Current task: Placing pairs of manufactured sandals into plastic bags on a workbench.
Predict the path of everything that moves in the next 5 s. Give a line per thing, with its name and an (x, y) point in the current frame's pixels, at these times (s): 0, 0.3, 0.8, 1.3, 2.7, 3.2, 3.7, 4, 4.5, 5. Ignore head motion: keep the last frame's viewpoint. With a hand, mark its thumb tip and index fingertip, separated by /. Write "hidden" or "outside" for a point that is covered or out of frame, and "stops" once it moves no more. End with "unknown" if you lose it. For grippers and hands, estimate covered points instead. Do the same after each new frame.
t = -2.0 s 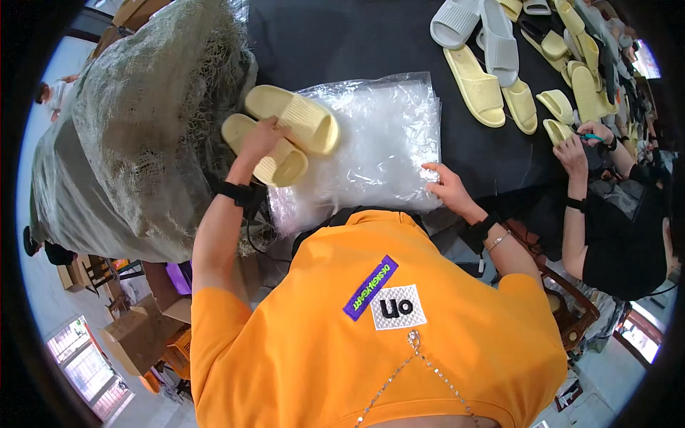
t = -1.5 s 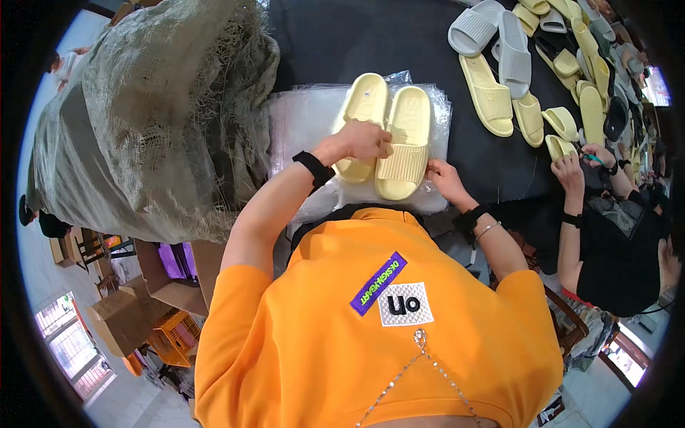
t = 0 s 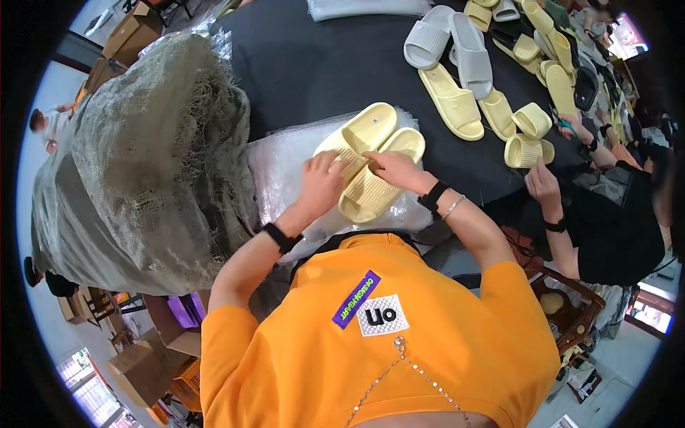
pair of yellow sandals: (371, 160) (377, 155) (487, 64) (508, 72) stops
pair of yellow sandals: hidden hidden hidden hidden (182, 153) (158, 164) (225, 137) (335, 129) (356, 155) (356, 155)
clear plastic bag: hidden hidden hidden hidden (192, 150) (175, 154) (242, 117) (309, 119) (347, 149) (347, 149)
large grey-green woven sack: (148, 177) (148, 177) (148, 177) (148, 177) (121, 204) (122, 207) (122, 210) (122, 210) (146, 188) (143, 190)
left hand: (343, 181)/(347, 161) (319, 229)/(305, 194) (324, 225)/(313, 193) (216, 162)/(209, 147) (175, 169)/(169, 141) (155, 176)/(130, 145) (170, 154)/(173, 144) (176, 134)/(174, 125) (208, 232)/(203, 211) (287, 169)/(275, 157)
right hand: (377, 169)/(364, 151) (381, 158)/(378, 154) (455, 88)/(457, 70) (374, 218)/(358, 193) (372, 219)/(357, 193) (371, 218)/(356, 193) (353, 194)/(346, 174) (382, 161)/(367, 151) (411, 159)/(422, 145) (417, 154)/(426, 139)

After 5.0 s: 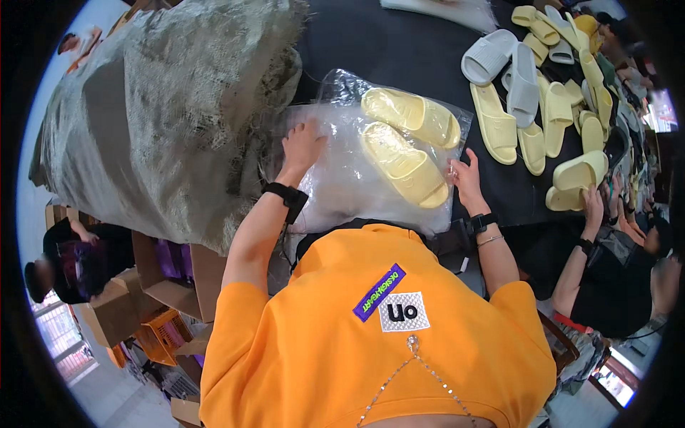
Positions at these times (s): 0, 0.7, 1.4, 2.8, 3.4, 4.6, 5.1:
pair of yellow sandals: (408, 142) (408, 142) (403, 151) (365, 154) (294, 136) (354, 136) (303, 162)
clear plastic bag: (390, 139) (384, 153) (388, 156) (371, 159) (381, 161) (371, 162) (375, 163)
left hand: (323, 139)/(313, 124) (334, 137)/(322, 133) (363, 154)/(375, 133) (362, 167)/(366, 153) (294, 135)/(287, 129) (352, 142)/(352, 133) (296, 166)/(293, 156)
right hand: (452, 161)/(462, 150) (448, 159)/(447, 163) (446, 159)/(442, 153) (438, 186)/(436, 176) (461, 189)/(460, 180) (429, 202)/(422, 186) (406, 207)/(406, 183)

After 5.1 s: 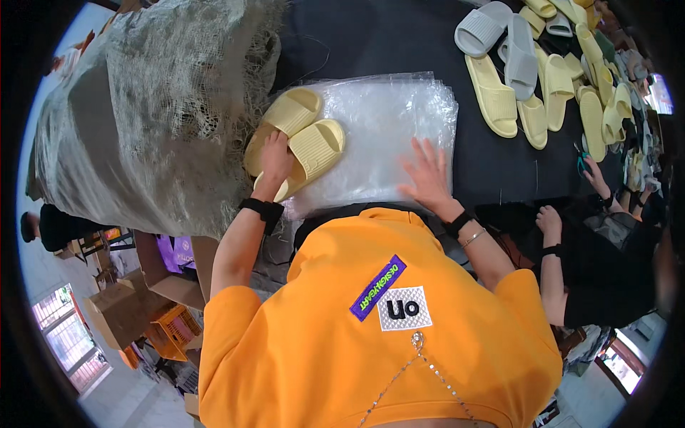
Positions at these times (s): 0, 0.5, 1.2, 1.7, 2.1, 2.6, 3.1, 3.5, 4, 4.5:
pair of yellow sandals: (293, 143) (318, 167) (333, 132) (474, 108) (587, 118) stops
pair of light grey sandals: hidden hidden hidden hidden hidden (196, 85) (196, 85) (156, 107) (162, 67) (392, 129)
clear plastic bag: hidden hidden hidden hidden hidden (196, 85) (196, 85) (157, 105) (150, 65) (375, 123)
large grey-green woven sack: (155, 120) (155, 120) (155, 120) (155, 120) (155, 120) (157, 121) (152, 119) (131, 125) (161, 109) (161, 109)
left hand: (288, 148)/(285, 139) (314, 174)/(316, 162) (332, 142)/(338, 132) (330, 135)/(331, 112) (328, 139)/(333, 127) (164, 92)/(158, 87) (172, 94)/(158, 89) (146, 66)/(139, 61) (79, 81)/(97, 53) (329, 172)/(332, 163)
right hand: (404, 184)/(403, 159) (390, 216)/(392, 177) (409, 154)/(419, 127) (471, 128)/(473, 115) (516, 90)/(524, 82) (393, 158)/(388, 146) (384, 175)/(378, 161) (382, 182)/(377, 168) (364, 151)/(354, 124) (449, 117)/(438, 122)

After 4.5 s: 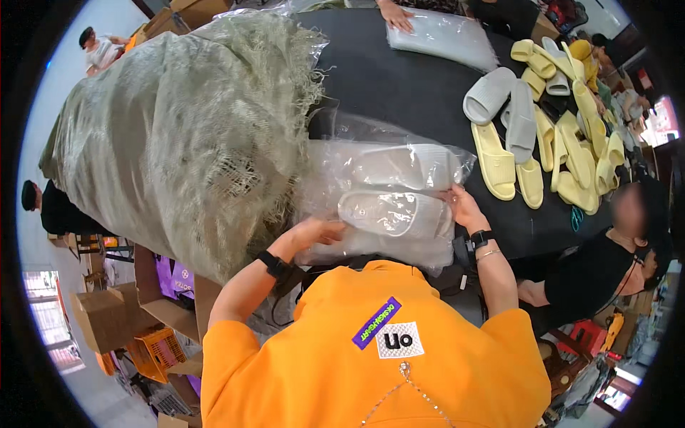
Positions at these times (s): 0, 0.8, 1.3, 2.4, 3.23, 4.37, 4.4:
pair of light grey sandals: (400, 190) (407, 197) (387, 204) (389, 209) (384, 202) (271, 156) (274, 154)
clear plastic bag: (385, 184) (392, 197) (374, 200) (379, 205) (380, 203) (403, 227) (401, 230)
left hand: (342, 227)/(344, 218) (319, 170)/(314, 163) (271, 175)/(277, 169) (346, 193)/(353, 184) (371, 209)/(378, 200) (252, 159)/(256, 151) (250, 156)/(255, 147)
right hand: (452, 180)/(442, 185) (458, 185)/(461, 183) (445, 190)/(444, 184) (442, 188)/(442, 181) (452, 208)/(451, 204) (464, 249)/(462, 232) (463, 250)/(461, 233)

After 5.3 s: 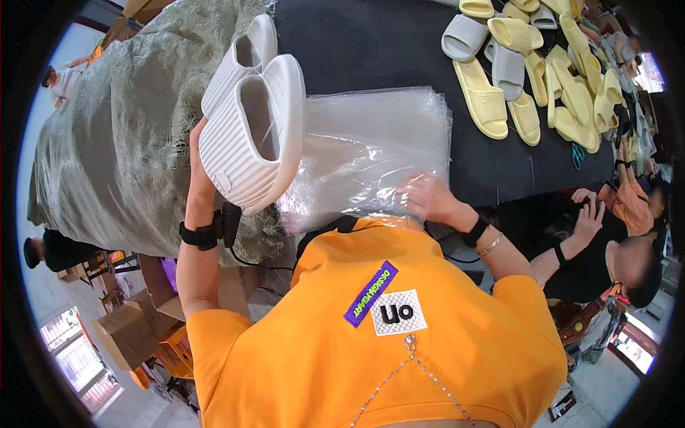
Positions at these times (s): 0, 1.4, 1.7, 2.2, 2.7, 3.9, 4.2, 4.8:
pair of light grey sandals: (252, 116) (317, 53) (411, 155) (327, 132) (389, 139) (304, 176) (345, 154) (521, 64)
clear plastic bag: (353, 180) (360, 162) (359, 158) (359, 151) stops
left hand: (234, 127)/(237, 105) (286, 63)/(288, 46) (404, 158)/(418, 116) (319, 135)/(320, 126) (389, 140)/(394, 132) (290, 183)/(295, 170) (318, 163)/(328, 152) (347, 156)/(351, 127)
right hand: (403, 203)/(400, 190) (373, 205)/(372, 160) (372, 195)/(373, 153) (377, 189)/(371, 157) (396, 216)/(394, 187) (386, 218)/(391, 179) (408, 172)/(412, 150) (532, 101)/(550, 101)

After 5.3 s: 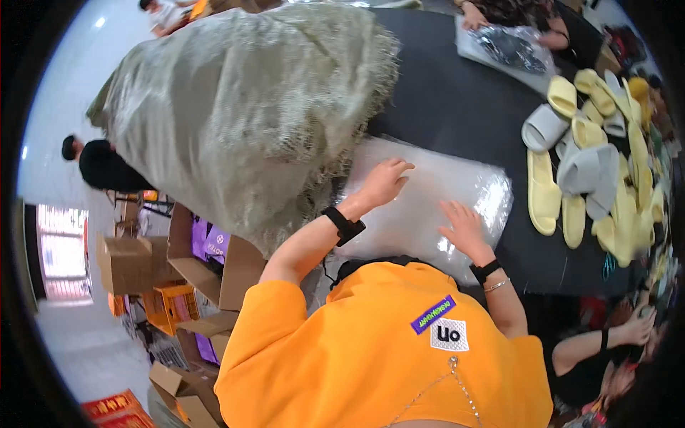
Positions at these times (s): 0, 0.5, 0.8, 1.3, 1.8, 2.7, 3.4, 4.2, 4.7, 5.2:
pair of yellow sandals: hidden (302, 82) (302, 79) (302, 73) (420, 150) (444, 185) (444, 188) (353, 176) (440, 175) (394, 136)
clear plastic bag: hidden (332, 82) (348, 80) (307, 75) (413, 152) (424, 189) (431, 194) (433, 208) (422, 200) (417, 199)
large grey-green woven sack: (246, 118) (232, 123) (233, 117) (231, 118) (256, 113) stops
left hand: (403, 181)/(412, 166) (267, 94)/(267, 72) (322, 97)/(305, 82) (269, 76)/(267, 69) (352, 158)/(359, 147) (368, 160)/(369, 148) (444, 193)/(453, 180) (344, 181)/(342, 168) (426, 183)/(434, 168) (393, 134)/(391, 126)
right hand: (442, 228)/(443, 207) (442, 227)/(443, 206) (442, 227)/(445, 207) (440, 230)/(443, 208) (502, 189)/(471, 176) (481, 216)/(486, 204) (486, 217)/(483, 209) (502, 250)/(503, 240) (460, 250)/(463, 236) (461, 254)/(460, 243)

